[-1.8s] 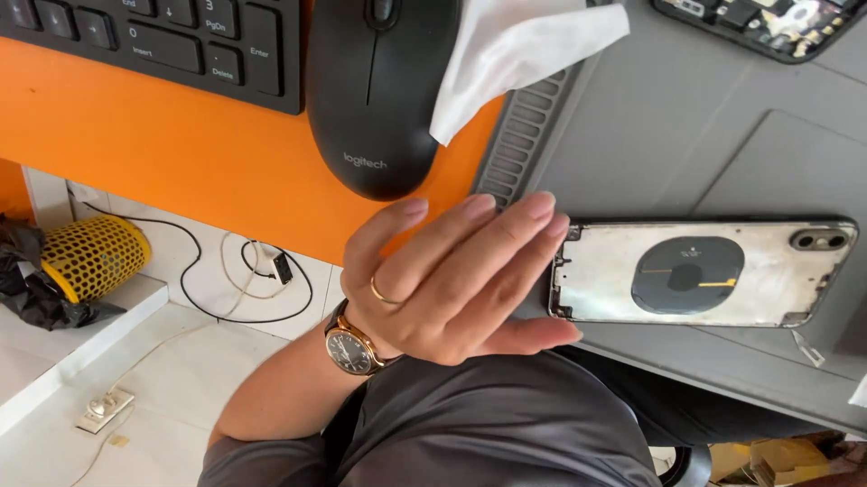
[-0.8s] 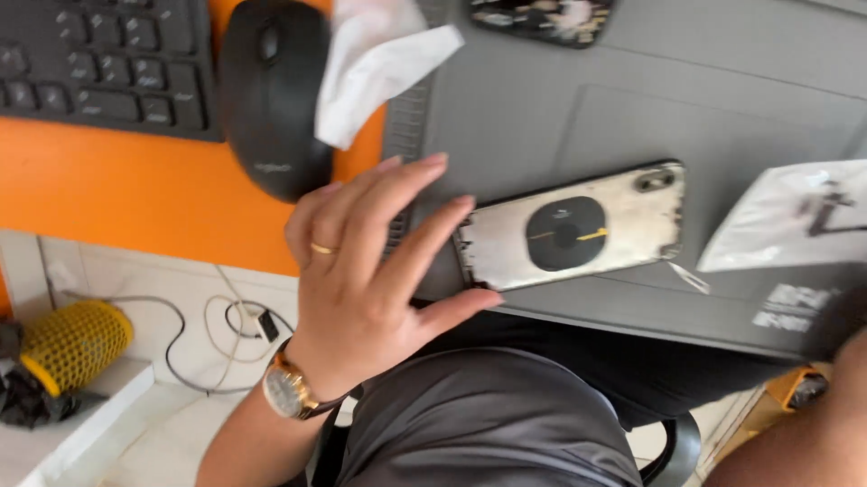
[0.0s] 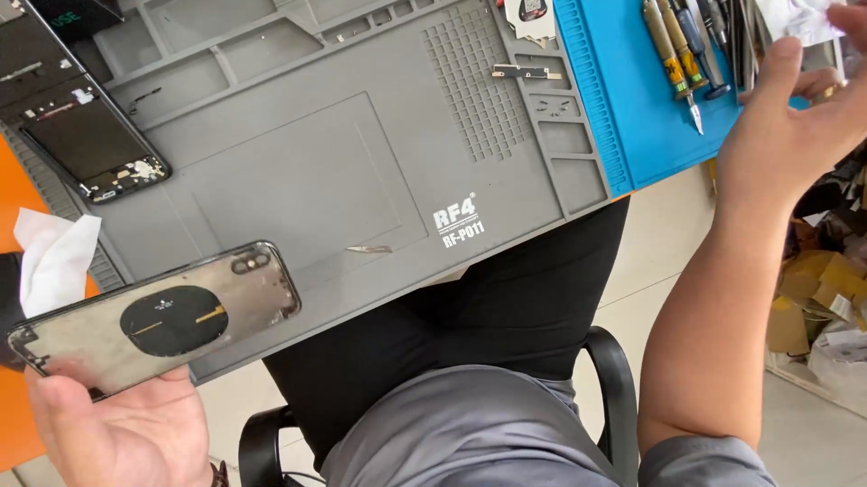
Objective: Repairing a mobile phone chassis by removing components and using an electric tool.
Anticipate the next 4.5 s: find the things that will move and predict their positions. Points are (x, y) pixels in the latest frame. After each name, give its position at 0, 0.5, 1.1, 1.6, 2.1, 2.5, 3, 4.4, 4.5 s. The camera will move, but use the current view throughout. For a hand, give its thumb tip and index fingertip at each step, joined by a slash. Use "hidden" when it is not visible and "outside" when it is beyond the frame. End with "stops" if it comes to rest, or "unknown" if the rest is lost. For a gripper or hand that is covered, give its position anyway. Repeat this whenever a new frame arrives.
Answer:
phone chassis with round charging coil: (160, 322) (358, 386) (432, 453) (334, 395) (344, 377) (348, 395) (333, 402) (310, 382) (299, 382)
silver tweezers: hidden hidden hidden hidden (638, 202) (539, 287) (516, 352) (469, 373) (471, 372)
left hand: (56, 380)/(41, 329) (257, 365)/(287, 344) (418, 407)/(437, 405) (298, 344)/(301, 376) (320, 324)/(321, 365) (326, 341)/(340, 367) (300, 344)/(315, 378) (288, 352)/(323, 369) (278, 352)/(299, 395)
right hand: (790, 47)/(838, 25) (696, 15)/(704, 16) (734, 29)/(745, 12) unknown

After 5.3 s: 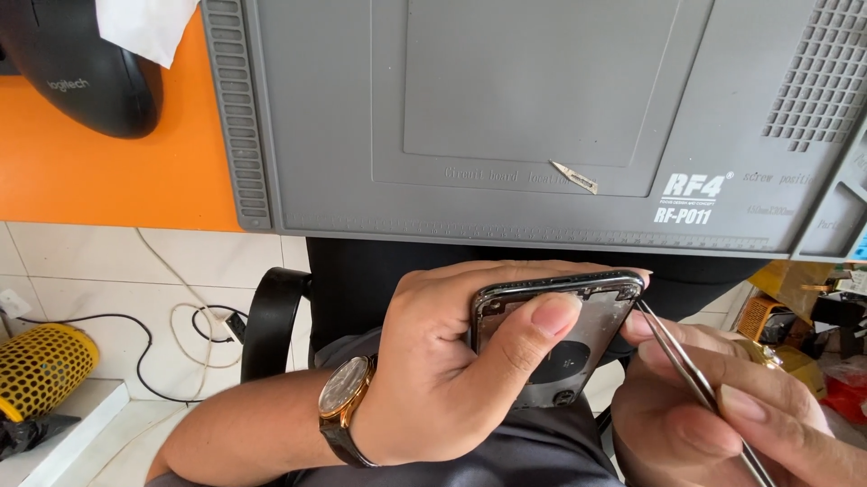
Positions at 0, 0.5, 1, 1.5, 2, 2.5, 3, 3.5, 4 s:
silver tweezers: (704, 392) (710, 391) (713, 392) (717, 393) (721, 395) (762, 392) (766, 397) (768, 397) (775, 393)
left hand: (564, 299)/(580, 300) (569, 311)/(619, 276) (566, 314)/(623, 280) (571, 316)/(626, 282) (571, 314)/(630, 282) (576, 316)/(638, 282) (580, 326)/(635, 286) (581, 327)/(634, 285) (574, 323)/(629, 283)
right hand: (744, 401)/(679, 354) (733, 388)/(645, 336) (731, 392)/(652, 351) (735, 403)/(654, 352) (727, 372)/(669, 343) (776, 414)/(775, 374) (784, 422)/(797, 388) (783, 420)/(798, 391) (800, 421)/(797, 381)

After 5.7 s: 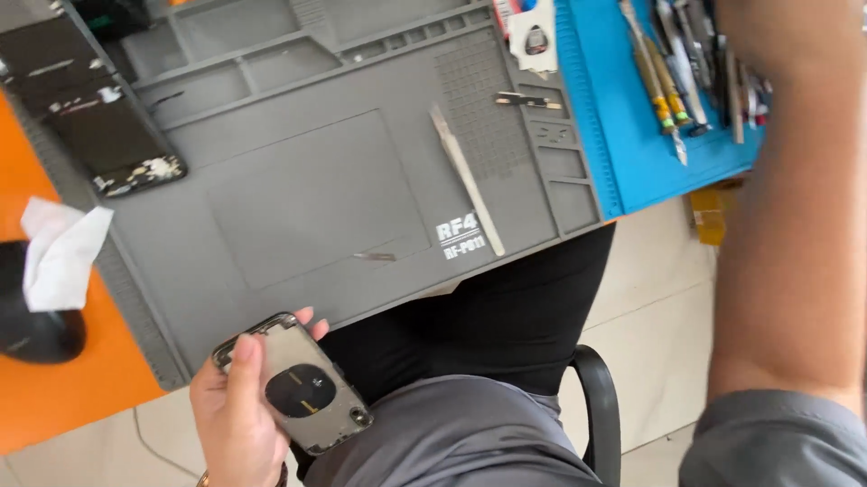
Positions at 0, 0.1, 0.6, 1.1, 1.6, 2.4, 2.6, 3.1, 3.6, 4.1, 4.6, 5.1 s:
phone chassis with round charging coil: (298, 386) (303, 390) (332, 391) (343, 387) (349, 389) (348, 388) (354, 389) (356, 388) (356, 385) stops
thin square metal pry card: hidden hidden hidden (463, 344) (454, 364) (452, 362) (449, 359) (447, 354) (456, 357) stops
left hand: (251, 339)/(280, 346) (260, 342)/(300, 338) (312, 351)/(361, 323) (326, 357)/(382, 331) (335, 361)/(387, 337) (332, 359)/(386, 335) (338, 359)/(389, 338) (336, 356)/(392, 339) (341, 355)/(391, 332) stops
right hand: outside (626, 43)/(647, 2) (508, 411)/(520, 365) (463, 332)/(484, 317) (455, 349)/(480, 329) (455, 348)/(479, 327) (451, 343)/(473, 327) (446, 341)/(470, 325) (458, 338)/(482, 324) (460, 336)/(485, 323) (470, 331)/(494, 321) (465, 332)/(490, 328)

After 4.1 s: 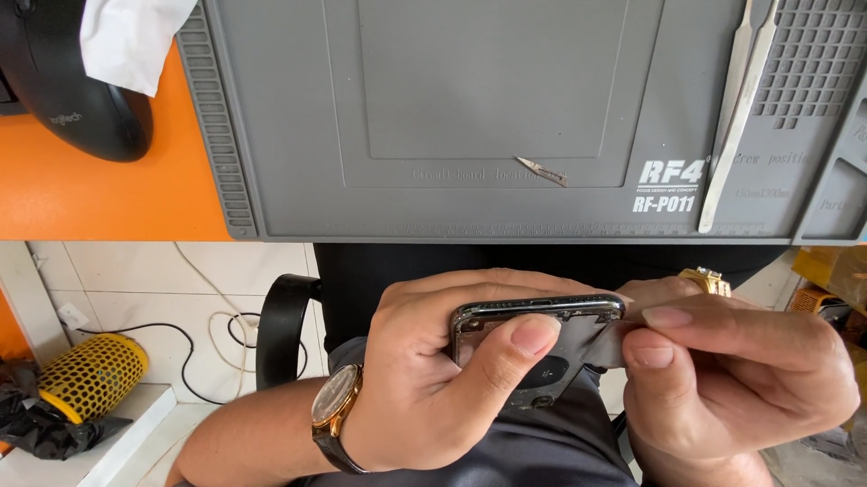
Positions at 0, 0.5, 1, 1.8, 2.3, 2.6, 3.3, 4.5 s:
left hand: (542, 321)/(592, 298) (549, 317)/(595, 294) (545, 319)/(593, 294) (548, 324)/(593, 303) (543, 323)/(592, 301) (550, 320)/(590, 296) (560, 321)/(599, 297) (557, 324)/(597, 302)
right hand: (649, 328)/(684, 321) (652, 322)/(684, 319) (649, 321)/(671, 325) (653, 327)/(692, 329) (647, 319)/(679, 334) (642, 319)/(673, 331) (659, 324)/(701, 336) (655, 335)/(684, 333)

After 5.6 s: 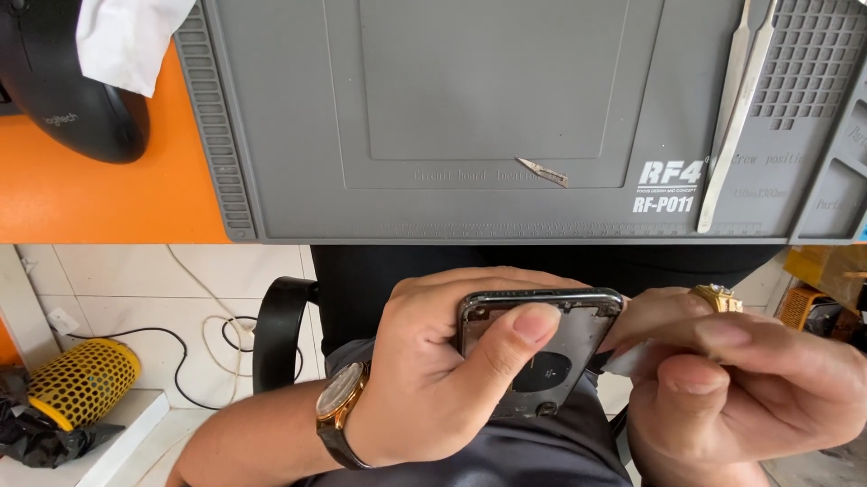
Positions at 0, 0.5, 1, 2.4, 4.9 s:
phone chassis with round charging coil: (539, 356) (560, 323) (681, 369) (721, 463) (552, 333)
thin square metal pry card: (648, 358) hidden hidden hidden (761, 184)
left hand: (543, 310)/(579, 302) (580, 285)/(577, 296) (714, 326)/(649, 354) (748, 453)/(741, 441) (561, 306)/(538, 286)
right hand: (698, 374)/(741, 340) (673, 314)/(636, 303) (817, 389)/(760, 384) (677, 312)/(664, 310) unknown

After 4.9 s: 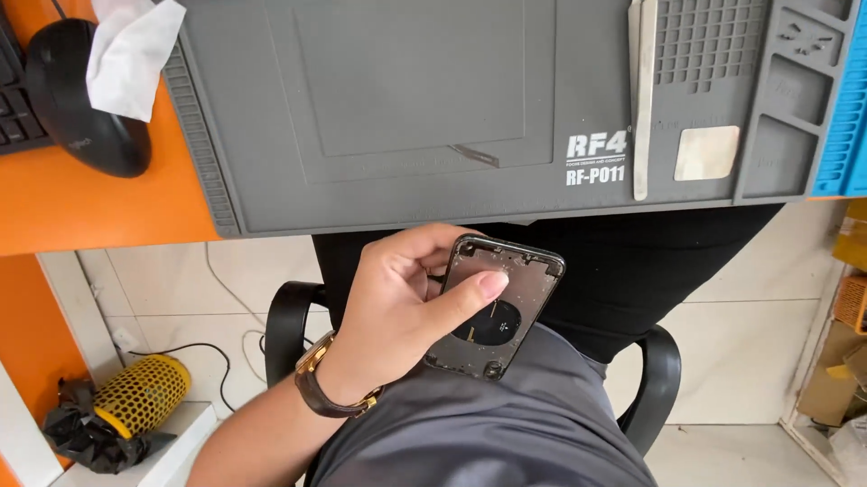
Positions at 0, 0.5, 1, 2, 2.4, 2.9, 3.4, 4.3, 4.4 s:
phone chassis with round charging coil: (492, 308) (459, 286) (472, 257) (462, 239) (461, 238) (465, 238) (468, 241) (464, 234) (465, 234)
blue electric rotary tool: hidden hidden (787, 322) (567, 267) stops
left hand: (497, 282)/(479, 266) (467, 262)/(452, 246) (462, 234)/(456, 214) (441, 215)/(454, 212) (440, 215)/(454, 210) (444, 216)/(456, 215) (445, 218)/(458, 216) (440, 214)/(431, 224) (441, 215)/(430, 224)

